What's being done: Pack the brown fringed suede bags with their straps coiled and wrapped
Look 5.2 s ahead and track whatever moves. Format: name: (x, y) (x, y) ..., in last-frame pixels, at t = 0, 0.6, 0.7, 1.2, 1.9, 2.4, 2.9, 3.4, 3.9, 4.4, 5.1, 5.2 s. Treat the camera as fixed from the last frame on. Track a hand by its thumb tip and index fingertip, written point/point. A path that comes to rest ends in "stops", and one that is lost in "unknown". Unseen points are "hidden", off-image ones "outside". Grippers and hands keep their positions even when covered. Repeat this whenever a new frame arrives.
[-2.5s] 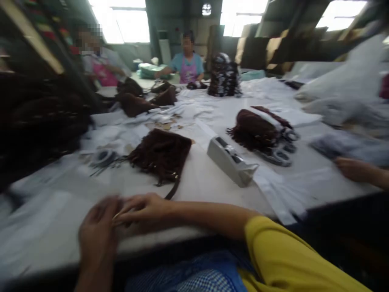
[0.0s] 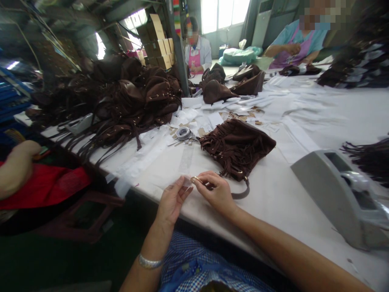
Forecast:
translucent plastic strap sleeve: (184, 182) (184, 183) (184, 183) (182, 181) (182, 182) (180, 181) (185, 181) (185, 182) (193, 187) (194, 189) (206, 186) (206, 185)
left hand: (184, 177)/(184, 177) (190, 181)/(190, 178) (192, 182)/(191, 178) (185, 182)/(186, 178) (190, 185)/(190, 181) (190, 182)/(188, 176) (188, 193)/(189, 196) (187, 187)/(187, 182) (193, 191)/(193, 185) (197, 192)/(199, 190) (205, 188)/(204, 195) (208, 187)/(204, 196)
right hand: (196, 181)/(195, 183) (195, 183)/(193, 184) (194, 184)/(193, 185) (192, 189)/(190, 185) (197, 188)/(194, 176) (201, 185)/(196, 181) (198, 186)/(193, 180) (200, 186)/(196, 182) (200, 188)/(196, 187) (209, 187)/(207, 188) (211, 190)/(202, 179) (211, 191)/(202, 177)

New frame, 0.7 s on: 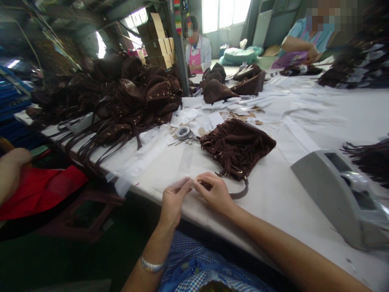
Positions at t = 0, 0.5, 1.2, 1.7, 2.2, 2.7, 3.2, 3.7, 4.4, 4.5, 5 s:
translucent plastic strap sleeve: (184, 182) (182, 181) (183, 181) (180, 181) (185, 180) (185, 181) (193, 186) (194, 188) (206, 186) (206, 185) (211, 182)
left hand: (192, 182)/(191, 178) (185, 181)/(186, 177) (190, 184)/(190, 180) (191, 181)/(188, 175) (188, 192)/(189, 195) (187, 187)/(187, 182) (193, 190)/(193, 184) (197, 192)/(199, 189) (205, 187)/(204, 194) (208, 186)/(204, 195) (217, 184)/(212, 193)
right hand: (194, 183)/(193, 185) (192, 188)/(190, 184) (197, 187)/(194, 175) (201, 185)/(197, 180) (198, 185)/(194, 180) (200, 186)/(196, 182) (200, 188)/(196, 186) (209, 186)/(208, 188) (211, 189)/(202, 179) (211, 190)/(202, 176) (220, 187)/(209, 172)

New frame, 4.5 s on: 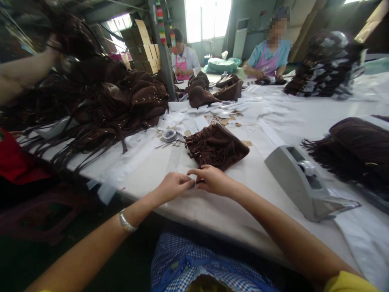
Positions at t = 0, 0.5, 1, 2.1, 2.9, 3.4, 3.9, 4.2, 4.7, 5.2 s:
translucent plastic strap sleeve: (193, 182) (196, 179) (175, 190) (169, 217) (214, 213) (215, 202) (213, 185) (211, 183) (210, 183) (218, 179)
left hand: (194, 182)/(191, 192) (202, 180)/(198, 189) (189, 173)/(189, 181) (162, 221)/(163, 206) (193, 210)/(198, 197) (204, 197)/(212, 189) (211, 182)/(212, 176) (210, 179)/(212, 176) (209, 178)/(211, 179) (212, 175)/(211, 169)
right hand: (198, 186)/(189, 174) (205, 182)/(194, 170) (202, 184)/(194, 173) (179, 227)/(177, 224) (215, 228)/(213, 225) (216, 217)/(215, 208) (218, 199)/(217, 189) (214, 197)/(214, 184) (217, 198)/(210, 185) (220, 193)/(218, 186)

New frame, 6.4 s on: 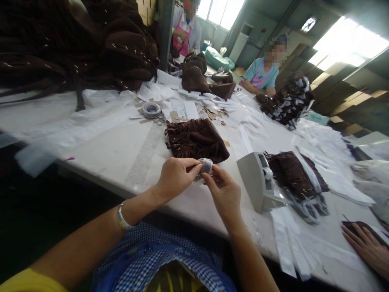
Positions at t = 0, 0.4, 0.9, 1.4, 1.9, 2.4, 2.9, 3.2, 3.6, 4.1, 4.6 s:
brown fringed suede bag with strap: (197, 140) (197, 140) (197, 140) (197, 140) (197, 140) (199, 139) (201, 139) (202, 141) (205, 143) (202, 146) (193, 149)
translucent plastic strap sleeve: (204, 168) (205, 168) (209, 165) (208, 162) (209, 159) (211, 157) (206, 152) (192, 149) (186, 145) (153, 159) (135, 156)
left hand: (203, 165)/(205, 165) (204, 165)/(207, 165) (205, 172)/(210, 164) (203, 168)/(209, 161) (202, 166)/(199, 157) (197, 171)/(199, 161) (197, 156)/(203, 147) (195, 148)/(195, 139) (177, 137)/(183, 129) (134, 157)/(136, 149) (114, 150)/(119, 142)
right hand: (205, 175)/(207, 165) (203, 174)/(204, 169) (209, 170)/(206, 166) (209, 168)/(205, 164) (207, 165)/(204, 162) (210, 164)/(211, 158) (208, 161)/(203, 151) (200, 158)/(193, 147) (190, 164)/(183, 154) (166, 178)/(167, 167) (154, 179)/(151, 168)

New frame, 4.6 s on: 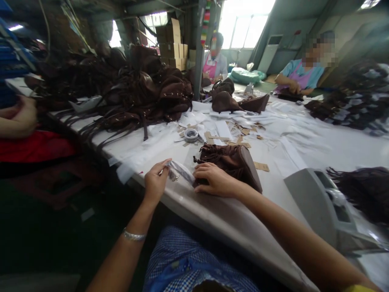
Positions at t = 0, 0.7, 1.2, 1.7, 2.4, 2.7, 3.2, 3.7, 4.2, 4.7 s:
brown fringed suede bag with strap: (230, 165) (249, 175) stops
translucent plastic strap sleeve: (182, 171) (189, 162) (187, 160) (198, 156) (203, 158) (200, 159) (201, 163) (201, 162) (206, 162) (206, 159)
left hand: (168, 167)/(171, 160) (179, 158)/(183, 152) (176, 170)/(181, 154) (177, 158)/(189, 157) (186, 170)/(196, 172) (193, 170)/(196, 159) (201, 172)/(201, 160) (200, 167)/(201, 161) (205, 164)/(203, 159) (205, 165)/(204, 165)
right hand: (196, 191)/(194, 182) (199, 162)/(203, 162) (191, 161)/(200, 166) (198, 154)/(201, 161) (204, 152)/(204, 159) (206, 161)/(202, 162) (207, 161)/(200, 160) (204, 167)/(205, 162) (206, 167)/(205, 165) (207, 165)/(209, 156)

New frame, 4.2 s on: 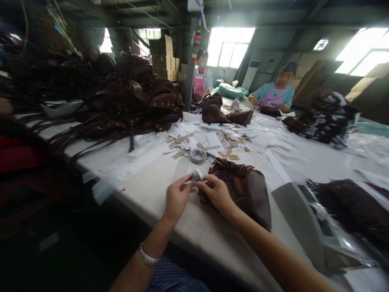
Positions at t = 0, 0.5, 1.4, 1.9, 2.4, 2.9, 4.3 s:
translucent plastic strap sleeve: (197, 177) (197, 175) (199, 173) (199, 173) (203, 173) (202, 175) (189, 183)
left hand: (195, 180)/(193, 173) (195, 181)/(194, 180) (202, 180)/(199, 179) (201, 182)/(200, 179) (205, 181)/(203, 173) (204, 183)/(202, 176) (187, 188)/(190, 184)
right hand: (196, 183)/(196, 180) (197, 181)/(200, 171) (204, 183)/(204, 178) (203, 185)/(203, 177) (206, 184)/(208, 179) (207, 178)/(204, 176) (182, 147)/(182, 147)

